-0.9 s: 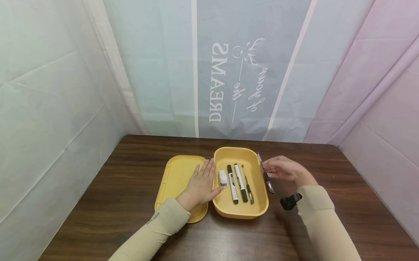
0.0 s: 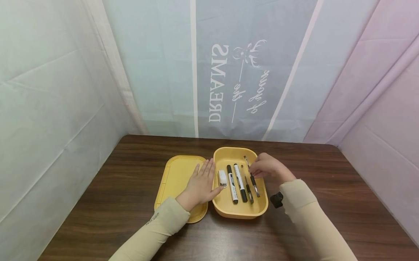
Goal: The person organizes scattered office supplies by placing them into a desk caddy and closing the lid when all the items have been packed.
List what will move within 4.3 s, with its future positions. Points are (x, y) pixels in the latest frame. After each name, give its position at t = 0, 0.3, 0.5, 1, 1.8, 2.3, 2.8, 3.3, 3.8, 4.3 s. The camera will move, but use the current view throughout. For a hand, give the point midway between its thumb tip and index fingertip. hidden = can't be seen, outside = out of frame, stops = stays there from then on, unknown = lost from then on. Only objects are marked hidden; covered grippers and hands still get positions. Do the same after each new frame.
clear pen with black grip: (252, 177) (250, 178) (250, 180) (242, 182) (237, 187) (237, 188) (237, 192) stops
right hand: (256, 173) (257, 172) (257, 171) (246, 172) (240, 181) (241, 180) (236, 178) (235, 169) (210, 191) (186, 214)

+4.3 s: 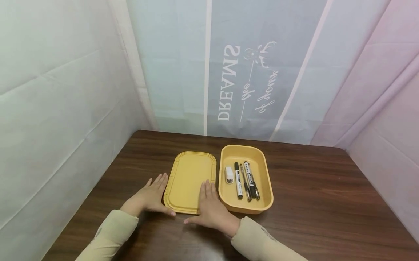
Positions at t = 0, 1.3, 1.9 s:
yellow plastic lid: (191, 182) (185, 182) (182, 163)
right hand: (195, 204) (198, 203) (199, 185)

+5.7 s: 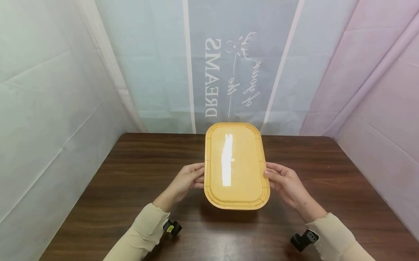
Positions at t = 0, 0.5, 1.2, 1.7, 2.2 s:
yellow plastic lid: (236, 165) (242, 165) (252, 160) stops
left hand: (212, 167) (218, 170) (227, 172) (221, 151) (255, 141)
right hand: (268, 169) (274, 165) (282, 154) (277, 153) (269, 151)

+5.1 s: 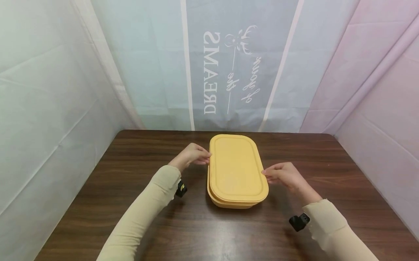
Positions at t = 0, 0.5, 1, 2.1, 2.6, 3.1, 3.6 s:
left hand: (214, 157) (212, 161) (212, 162) (233, 148) (232, 147) unknown
right hand: (267, 174) (263, 179) (263, 179) (245, 148) (245, 148) (252, 166) (254, 169)

